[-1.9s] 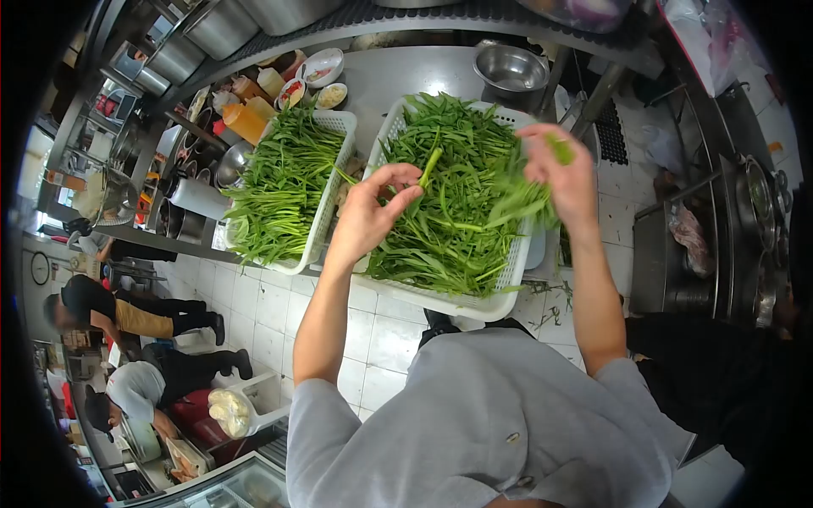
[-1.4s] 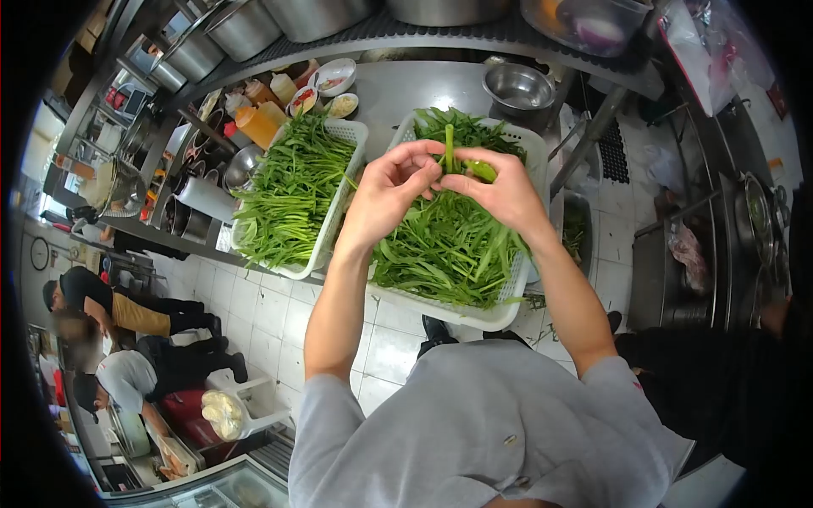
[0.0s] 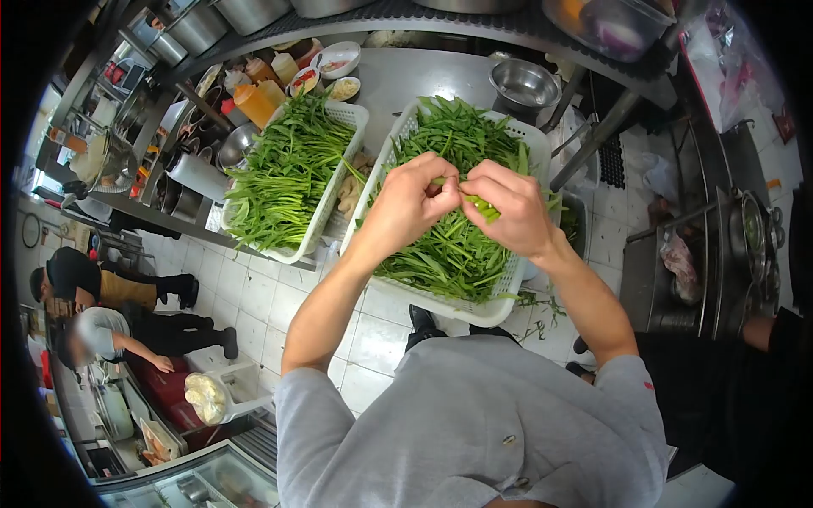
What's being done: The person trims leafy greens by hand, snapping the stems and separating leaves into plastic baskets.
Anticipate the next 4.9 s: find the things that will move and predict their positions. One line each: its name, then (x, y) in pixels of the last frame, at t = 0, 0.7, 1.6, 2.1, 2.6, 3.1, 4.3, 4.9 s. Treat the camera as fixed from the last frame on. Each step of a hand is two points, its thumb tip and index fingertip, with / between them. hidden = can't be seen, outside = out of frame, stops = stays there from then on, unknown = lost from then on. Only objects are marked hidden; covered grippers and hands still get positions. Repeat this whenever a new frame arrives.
bunch of leafy green stalks: (485, 207) (572, 200) (477, 177) (479, 183) (521, 177) (573, 203) (513, 203) (519, 223)
leafy green stalk: hidden hidden (419, 158) (447, 170) hidden hidden hidden hidden
leafy green stalk: hidden hidden hidden hidden hidden hidden (467, 177) (476, 203)
left hand: (456, 187)/(454, 181) (449, 253)/(455, 247) (393, 131)/(393, 122) (427, 176)/(436, 160) (442, 199)/(443, 187) (460, 217)/(459, 212) (449, 179)/(454, 174) (450, 189)/(449, 162)
right hand: (466, 198)/(465, 191) (606, 146)/(587, 147) (434, 161)/(437, 146) (455, 177)/(453, 165) (511, 133)/(515, 138) (606, 159)/(593, 154) (473, 192)/(477, 188) (485, 212)/(480, 201)

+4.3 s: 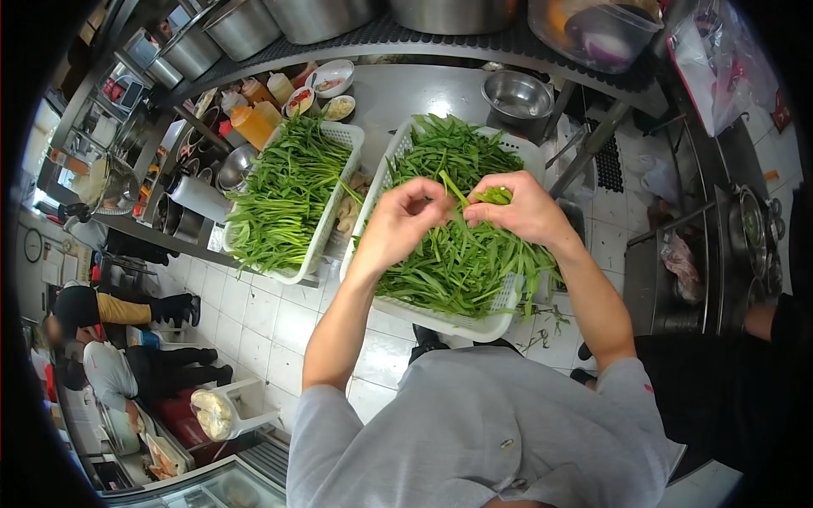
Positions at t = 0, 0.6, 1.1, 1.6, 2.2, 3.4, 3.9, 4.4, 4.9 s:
bunch of leafy green stalks: (506, 222) (513, 240) (506, 250) (559, 225) (533, 204) (578, 268) (566, 201) (491, 179) (504, 186)
leafy green stalk: (460, 198) (470, 223) (475, 249) hidden hidden hidden hidden hidden hidden
leafy green stalk: hidden hidden hidden hidden hidden hidden (429, 143) (434, 160) (447, 156)
left hand: (442, 201)/(446, 195) (443, 212)/(441, 185) (464, 253)/(461, 243) (437, 172)/(432, 163) (443, 161)/(441, 158) (495, 201)/(493, 189) (414, 116)/(413, 99) (425, 106)/(417, 85) (437, 133)/(431, 103)
right hand: (465, 213)/(470, 209) (479, 232)/(474, 221) (479, 250)/(482, 246) (590, 161)/(580, 157) (511, 149)/(507, 147) (576, 225)/(572, 226) (561, 162)/(552, 152) (441, 152)/(450, 148) (458, 162)/(458, 157)

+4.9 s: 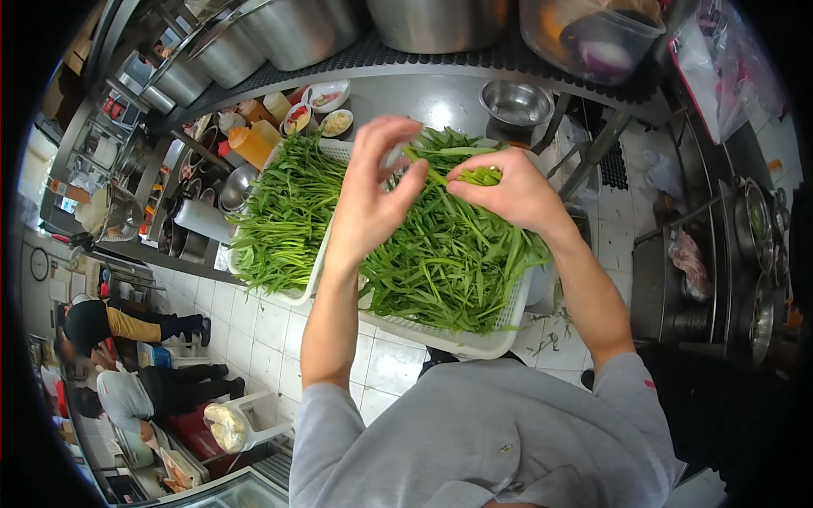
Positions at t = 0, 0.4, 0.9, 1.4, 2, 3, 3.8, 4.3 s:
bunch of leafy green stalks: (502, 210) (497, 203) (608, 240) (666, 260) (599, 254) (505, 233) (653, 284) (624, 261)
leafy green stalk: (442, 182) (462, 197) (590, 214) hidden hidden hidden hidden hidden
leafy green stalk: hidden hidden hidden hidden hidden (472, 232) (635, 243) (602, 249)
left hand: (429, 161)/(422, 130) (447, 207)/(450, 194) (574, 204)/(573, 198) (517, 194)/(528, 186) (450, 230)/(464, 219) (444, 202)/(451, 183) (598, 210)/(611, 193) (594, 257)/(593, 256)
right hand: (454, 188)/(454, 182) (471, 206)/(470, 190) (610, 215)/(614, 206) (694, 219)/(687, 215) (643, 188)/(632, 183) (459, 211)/(460, 207) (639, 247)/(637, 251) (626, 218)/(619, 212)

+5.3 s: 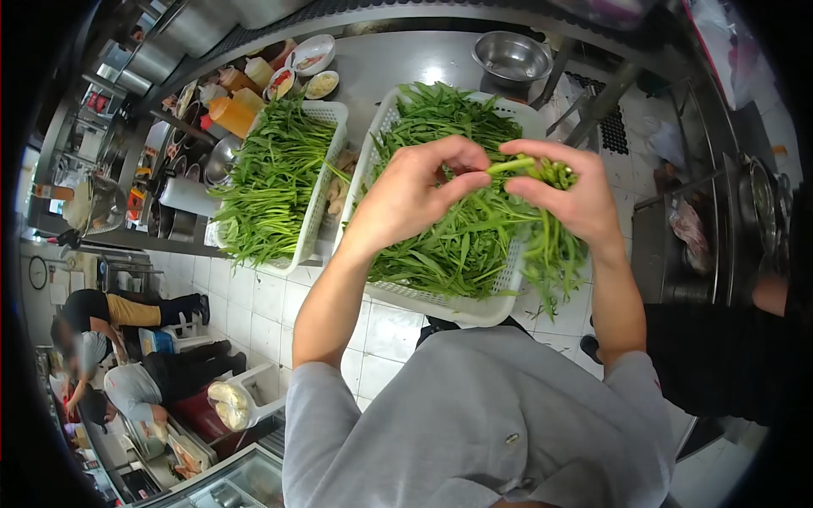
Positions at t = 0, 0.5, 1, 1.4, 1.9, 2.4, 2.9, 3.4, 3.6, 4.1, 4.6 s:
bunch of leafy green stalks: (549, 216) (659, 206) (636, 218) (649, 232) (657, 258) (642, 249) (643, 249) (592, 203) (494, 169) (488, 159) (514, 167)
green leafy sprig: hidden hidden (452, 162) (636, 144) hidden hidden hidden hidden hidden hidden hidden
leafy green stalk: hidden hidden hidden hidden hidden hidden (453, 141) (387, 124) (428, 134) (425, 146) hidden
left hand: (483, 181)/(482, 168) (464, 202)/(469, 193) (438, 172)/(431, 161) (623, 151)/(621, 131) (500, 152)/(502, 143) (565, 136)/(565, 125) (453, 152)/(450, 136) (358, 65)/(352, 58) (402, 70)/(389, 64) (401, 149)/(404, 135) (452, 159)/(452, 147)
right hand: (517, 175)/(510, 155) (666, 165)/(674, 148) (663, 173)/(656, 159) (678, 191)/(674, 181) (681, 221)/(679, 214) (658, 206)/(655, 200) (659, 207)/(656, 202) (565, 159)/(560, 149) (441, 149)/(447, 126) (441, 157)/(426, 112) (474, 166)/(483, 161)

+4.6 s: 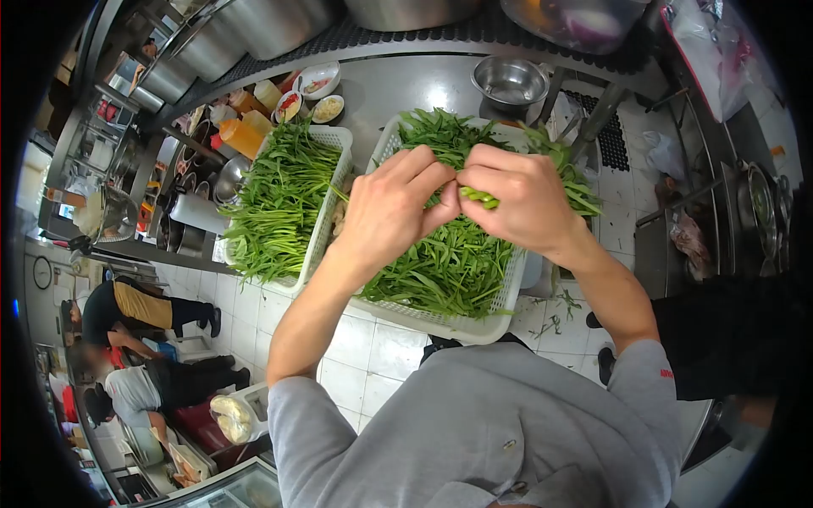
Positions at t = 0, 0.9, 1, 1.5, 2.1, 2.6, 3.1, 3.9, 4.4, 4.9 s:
bunch of leafy green stalks: (502, 193) (650, 237) (634, 249) (485, 201) (488, 211) (619, 259) (686, 265) (605, 224) (552, 225) (534, 271)
leafy green stalk: hidden (469, 158) (428, 153) (412, 157) (434, 183) hidden hidden hidden hidden hidden
left hand: (445, 187)/(445, 176) (467, 167)/(462, 155) (429, 143)/(425, 133) (381, 134)/(381, 131) (419, 177)/(414, 146) (563, 256)/(563, 246) (633, 198)/(629, 191) (449, 192)/(452, 176) (428, 299)/(442, 273) (423, 219)/(405, 212)
right hand: (465, 193)/(473, 188) (656, 202)/(656, 201) (674, 201)/(667, 195) (438, 176)/(442, 157) (447, 196)/(447, 182) (575, 259)/(580, 252) (681, 232)/(687, 223) (653, 176)/(645, 153) (580, 186)/(581, 176) (529, 214)/(529, 196)

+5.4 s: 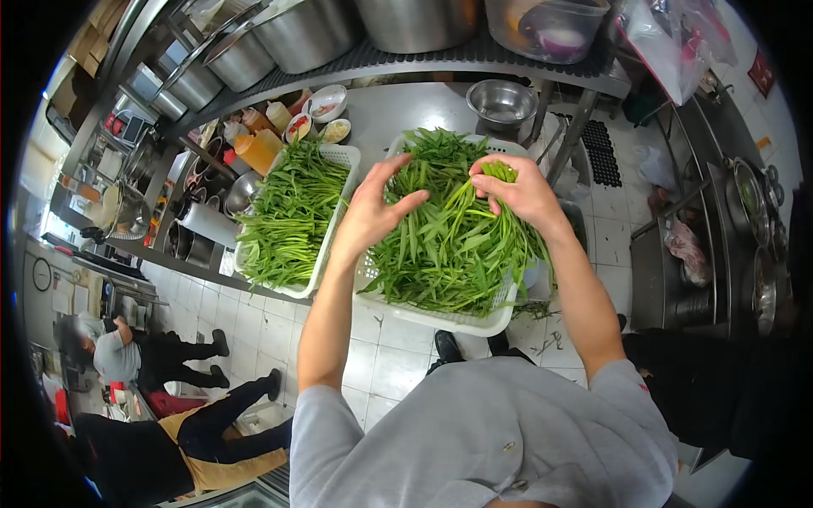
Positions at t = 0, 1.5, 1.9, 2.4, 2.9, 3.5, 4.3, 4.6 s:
bunch of leafy green stalks: (498, 216) (485, 219) (507, 215) (500, 222) (495, 223) (508, 225) (625, 239) (588, 228)
small handful of green stalks: (413, 218) (422, 204) (399, 205) (459, 208) (461, 201) hidden hidden hidden
left hand: (426, 196)/(412, 162) (437, 167)/(444, 166) (410, 173)/(409, 157) (464, 177)/(468, 183) (459, 170)/(461, 180) (458, 207)/(463, 192) (541, 119)/(564, 131) (570, 150)/(575, 150)
right hand: (472, 181)/(471, 179) (460, 167)/(459, 161) (490, 146)/(488, 145) (471, 173)/(470, 171) (470, 184)/(470, 180) (477, 211)/(481, 204) (617, 186)/(618, 179) (554, 182)/(555, 176)

